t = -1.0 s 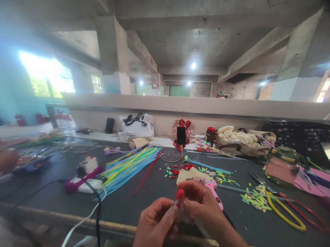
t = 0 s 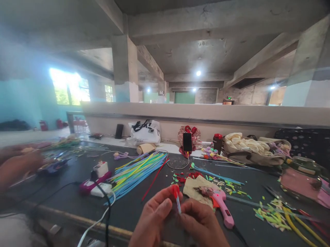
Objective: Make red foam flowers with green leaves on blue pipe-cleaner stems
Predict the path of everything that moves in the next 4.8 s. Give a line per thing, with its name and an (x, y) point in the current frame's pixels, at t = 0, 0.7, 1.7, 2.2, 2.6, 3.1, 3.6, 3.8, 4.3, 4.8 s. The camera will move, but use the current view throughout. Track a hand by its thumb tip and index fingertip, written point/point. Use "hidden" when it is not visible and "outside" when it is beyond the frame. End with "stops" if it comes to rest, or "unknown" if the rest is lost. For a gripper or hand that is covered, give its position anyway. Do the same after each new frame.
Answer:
red flower on blue pipe-cleaner stem: (178, 202) (175, 216) (177, 217) (177, 216) (175, 214) (177, 214) (177, 215) (177, 215) (177, 211) (180, 216)
left hand: (173, 200)/(176, 191) (177, 210)/(175, 203) (178, 213)/(176, 208) (180, 212)/(179, 207) (178, 210)/(176, 204) (184, 213)/(181, 206) (183, 212)/(180, 206) (183, 212)/(180, 207) (180, 209)/(176, 199) (184, 213)/(183, 199)
right hand: (178, 217)/(179, 224) (185, 218)/(181, 219) (180, 210)/(180, 219) (182, 209)/(181, 219) (185, 209)/(179, 212) (182, 211)/(182, 217) (185, 212)/(181, 218) (185, 211)/(183, 218) (189, 213)/(184, 215) (188, 223)/(184, 199)

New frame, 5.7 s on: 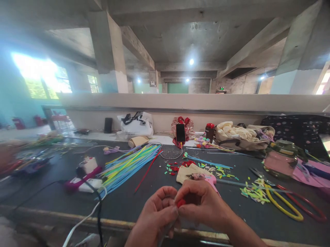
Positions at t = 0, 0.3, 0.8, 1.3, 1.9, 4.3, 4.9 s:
red flower on blue pipe-cleaner stem: (178, 207) (179, 208) (180, 207) (180, 203) (166, 190) (158, 199) (160, 199)
left hand: (181, 208)/(176, 196) (181, 208)/(176, 197) (183, 210)/(178, 204) (180, 204)/(179, 206) (169, 188)/(170, 185) (160, 184)/(157, 183) (161, 186)/(159, 189)
right hand: (180, 212)/(175, 208) (180, 212)/(175, 209) (184, 208)/(179, 208) (182, 210)/(176, 199) (167, 202)/(165, 204) (225, 233)/(230, 243) (245, 206)/(243, 209)

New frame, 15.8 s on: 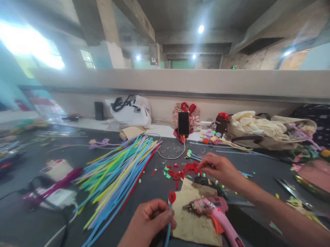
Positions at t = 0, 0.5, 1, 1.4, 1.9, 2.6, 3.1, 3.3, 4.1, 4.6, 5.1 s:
red flower on blue pipe-cleaner stem: (170, 213) (174, 230) outside outside outside outside outside outside (167, 246) (167, 240) (168, 239)
pink hot glue gun: (215, 211) (215, 211) (215, 211) (215, 211) (215, 211) (215, 211) (215, 211) (215, 211) (220, 214) (226, 205) (243, 195)
small green foam leaf: hidden (187, 234) outside outside outside outside outside outside hidden hidden hidden
left hand: (175, 210)/(169, 221) (181, 223)/(179, 235) outside outside outside outside outside outside (177, 218)/(174, 227) (174, 221)/(174, 228) (176, 223)/(174, 228)
right hand: (204, 169)/(201, 171) (188, 235)/(190, 232) outside outside outside outside outside outside/(197, 244) (230, 229)/(236, 230) (239, 220)/(241, 229) (252, 204)/(255, 210)

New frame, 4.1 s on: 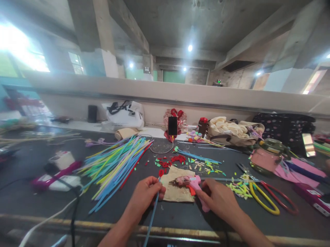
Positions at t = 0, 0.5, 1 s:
pink hot glue gun: (195, 185) (198, 178) (208, 168)
right hand: (199, 190)/(204, 193) (205, 183)/(207, 190) (211, 170)/(214, 176)

